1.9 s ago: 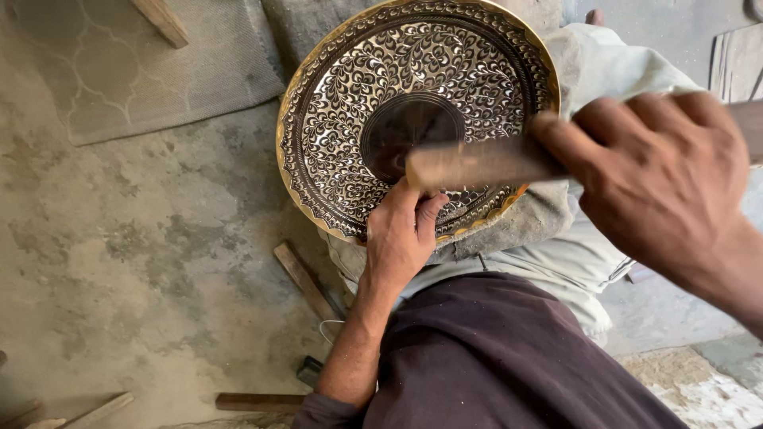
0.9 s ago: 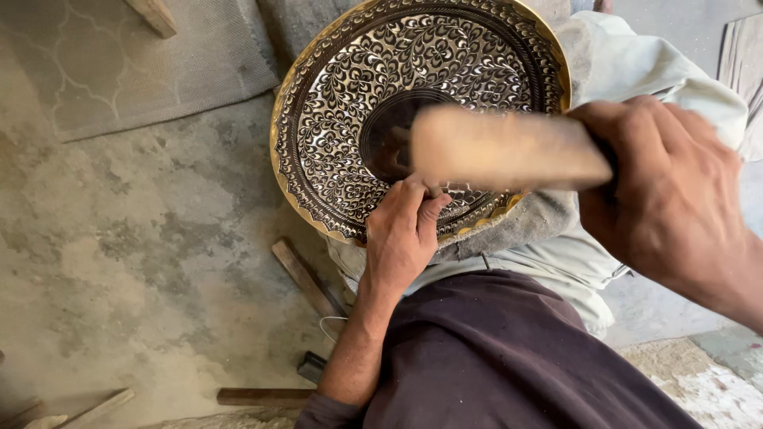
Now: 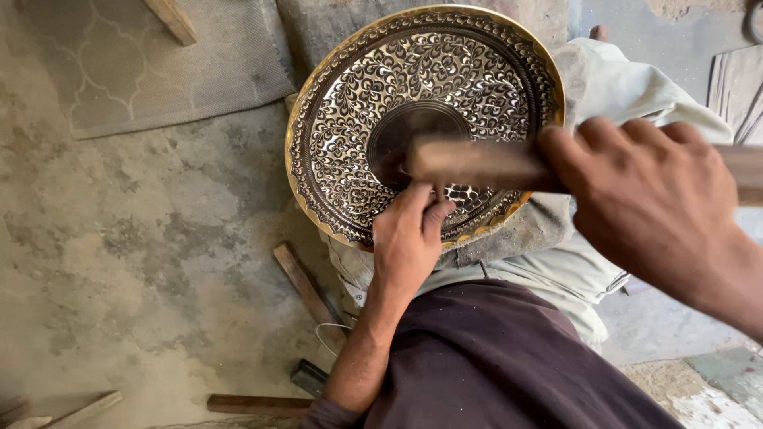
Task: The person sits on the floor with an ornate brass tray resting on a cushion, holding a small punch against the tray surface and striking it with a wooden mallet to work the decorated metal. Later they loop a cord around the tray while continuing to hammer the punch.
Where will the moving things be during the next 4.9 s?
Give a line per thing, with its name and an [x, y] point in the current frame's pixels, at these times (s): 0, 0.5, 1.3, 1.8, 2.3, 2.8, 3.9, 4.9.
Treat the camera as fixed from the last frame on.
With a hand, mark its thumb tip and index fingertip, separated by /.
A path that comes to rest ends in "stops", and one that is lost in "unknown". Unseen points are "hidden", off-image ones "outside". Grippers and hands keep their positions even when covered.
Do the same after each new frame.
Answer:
wooden mallet: [578, 168] [571, 133] [503, 175] [554, 157] [545, 156] [583, 177] [569, 210] [580, 220]
small metal punch: [438, 193] [407, 213] hidden hidden hidden [404, 216] [276, 168] [405, 210]
left hand: [448, 201]/[437, 192] [432, 208]/[414, 208] [432, 214]/[417, 203] [435, 214]/[419, 216] [436, 214]/[414, 208] [427, 211]/[409, 209] [302, 153]/[264, 130] [410, 212]/[401, 185]
right hand: [587, 169]/[568, 119] [576, 141]/[557, 99] [536, 177]/[508, 141] [524, 163]/[518, 134] [515, 153]/[501, 121] [529, 171]/[532, 141] [548, 213]/[576, 179] [556, 223]/[566, 209]

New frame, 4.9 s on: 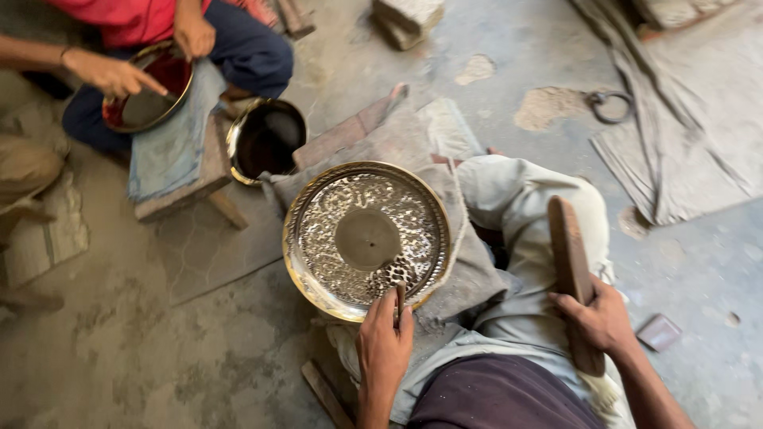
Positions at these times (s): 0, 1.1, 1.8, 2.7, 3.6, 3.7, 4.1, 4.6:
wooden mallet: [575, 286] [514, 187] [514, 185] [511, 190] [495, 183] [481, 187] [464, 191] [472, 171]
small metal punch: [399, 305] hidden [414, 253] [415, 251] [386, 261] [394, 257] [398, 254] [403, 251]
left hand: [404, 305]/[392, 285] [421, 254]/[409, 246] [425, 252]/[413, 247] [425, 252]/[414, 243] [406, 257]/[394, 255] [410, 257]/[399, 256] [416, 254]/[402, 249] [417, 250]/[403, 245]
right hand: [551, 293]/[561, 281] [514, 199]/[485, 165] [518, 191]/[488, 168] [525, 198]/[490, 170] [521, 191]/[489, 154] [512, 195]/[472, 157] [480, 193]/[431, 167] [505, 185]/[459, 163]

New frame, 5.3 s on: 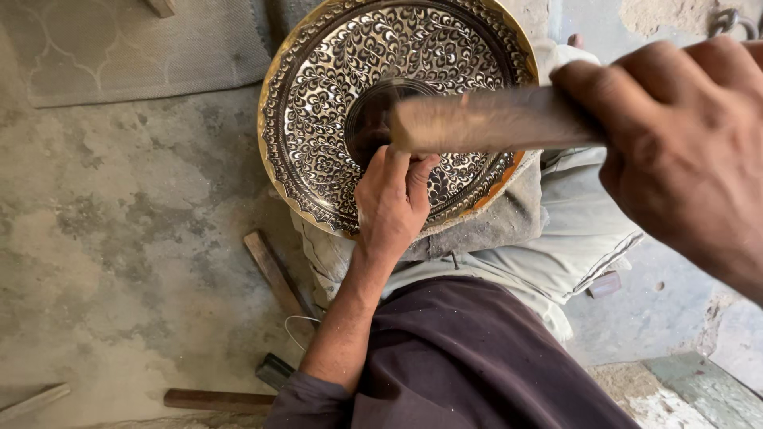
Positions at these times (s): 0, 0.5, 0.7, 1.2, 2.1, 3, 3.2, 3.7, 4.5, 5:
ornate brass tray: [397, 116] [397, 116] [397, 116] [397, 116] [435, 128] [435, 146] [437, 142] stops
wooden mallet: [570, 114] [572, 112] [565, 117] [513, 105] [559, 157] [617, 109] [586, 79] [645, 142] [632, 128] [594, 155]
small metal punch: [399, 161] [418, 151] [419, 151] [410, 150] [356, 264] [356, 123] [352, 129] [421, 191] [451, 172] [452, 175]
white cord: hidden hidden hidden hidden [421, 278] [474, 132] [467, 118] [447, 136] stops
left hand: [435, 156]/[421, 136] [438, 157]/[424, 143] [436, 156]/[422, 141] [429, 156]/[417, 153] [370, 284]/[367, 268] [342, 143]/[334, 127] [347, 160]/[334, 136] [438, 200]/[427, 178] [459, 193]/[456, 161] [459, 197]/[457, 163]
right hand: [618, 125]/[584, 68] [614, 141]/[593, 93] [609, 139]/[588, 101] [564, 125]/[543, 73] [528, 191]/[570, 138] [559, 133]/[603, 105] [543, 112]/[585, 60] [584, 163]/[636, 113] [617, 161]/[632, 104] [639, 185]/[630, 124]

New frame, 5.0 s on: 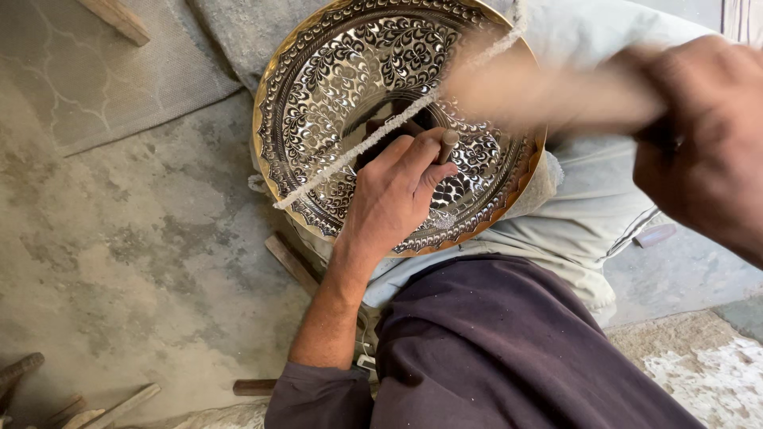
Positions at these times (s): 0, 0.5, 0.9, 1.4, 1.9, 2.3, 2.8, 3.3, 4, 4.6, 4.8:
wooden mallet: [602, 95] [623, 95] [641, 98] [620, 132] [609, 77] [558, 121] [580, 128] [575, 148] [578, 174] [571, 183] [578, 173]
small metal punch: [447, 147] [452, 145] [457, 146] [453, 152] [406, 179] [414, 182] [424, 186] hidden hidden hidden hidden
left hand: [458, 169]/[450, 133] [460, 168]/[453, 133] [459, 167]/[458, 132] [464, 165]/[467, 131] [430, 184]/[418, 179] [440, 194]/[427, 173] [441, 193]/[425, 180] [438, 195]/[426, 176] [425, 197]/[419, 173] [429, 200]/[427, 179] [439, 200]/[434, 174]
right hand: [665, 120]/[639, 50] [678, 131]/[648, 71] [659, 141]/[649, 77] [668, 136]/[640, 91] [653, 98]/[636, 23] [604, 137]/[561, 56] [599, 141]/[567, 75] [614, 163]/[576, 96] [597, 184]/[572, 123] [609, 201]/[581, 147] [620, 191]/[593, 133]

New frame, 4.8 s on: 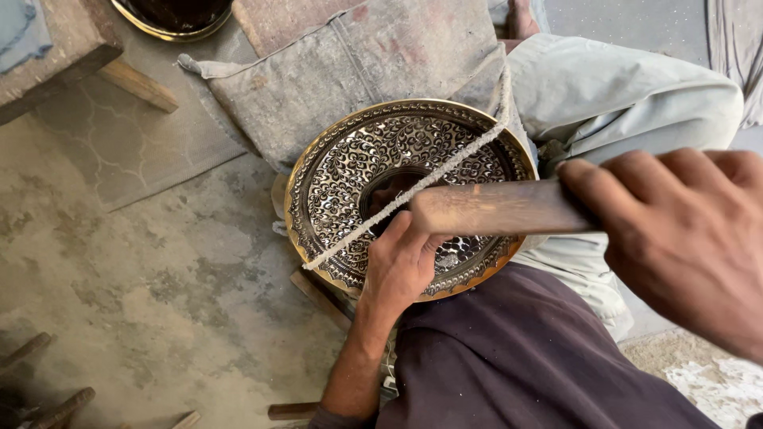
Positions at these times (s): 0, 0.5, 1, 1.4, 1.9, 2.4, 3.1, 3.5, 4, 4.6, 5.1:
wooden mallet: [578, 206] [587, 195] [652, 131] [579, 182] [504, 179] [505, 163] [525, 172] [551, 170] [540, 166] [555, 173] [581, 156]
small metal punch: hidden [448, 214] [459, 186] [421, 212] [423, 211] [426, 210] [430, 205] [433, 213] [432, 206] [438, 201] [441, 188]
left hand: [451, 233]/[443, 210] [460, 222]/[452, 196] [465, 205]/[456, 178] [445, 215]/[428, 211] [447, 213]/[431, 217] [447, 213]/[432, 215] [451, 212]/[434, 207] [449, 213]/[431, 208] [449, 213]/[432, 203] [452, 213]/[438, 194] [457, 200]/[447, 180]
right hand: [619, 221]/[588, 171] [616, 201]/[610, 151] [630, 174]/[632, 153] [634, 169]/[603, 146] [570, 160]/[518, 123] [575, 158]/[523, 111] [577, 155]/[535, 107] [593, 165]/[553, 128] [600, 161]/[570, 119] [601, 168]/[576, 123] [610, 147]/[591, 111]

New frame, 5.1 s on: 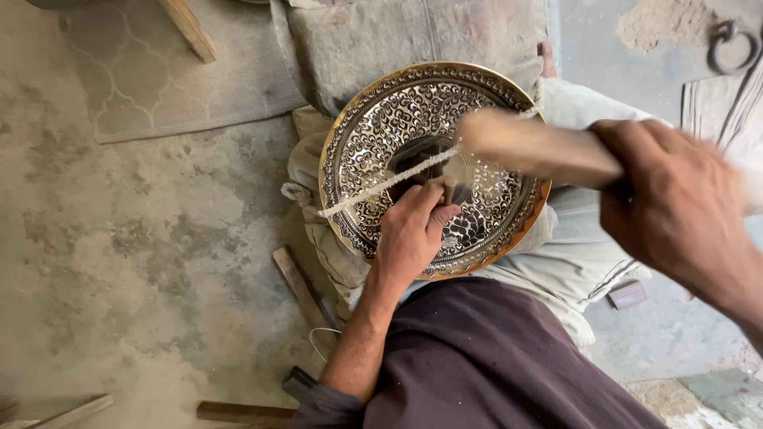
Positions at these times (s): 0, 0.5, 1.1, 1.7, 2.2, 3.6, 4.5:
ornate brass tray: [435, 170] [435, 170] [435, 170] [435, 170] [431, 162] [430, 143] [430, 143]
wooden mallet: [596, 161] [544, 193] [604, 204] [541, 274] [541, 274] [543, 151] [501, 130]
small metal punch: [448, 191] [425, 223] [358, 240] [341, 234] [298, 193] [410, 184] [410, 193]
left hand: [461, 205]/[456, 184] [446, 216]/[432, 217] [375, 236]/[362, 221] [354, 220]/[328, 208] [300, 173]/[288, 160] [432, 197]/[415, 187] [431, 197]/[417, 198]
right hand: [612, 174]/[601, 140] [512, 202]/[544, 172] [555, 219]/[587, 201] [541, 210]/[560, 183] [517, 164]/[525, 159] [575, 191]/[561, 123] [526, 146]/[503, 103]

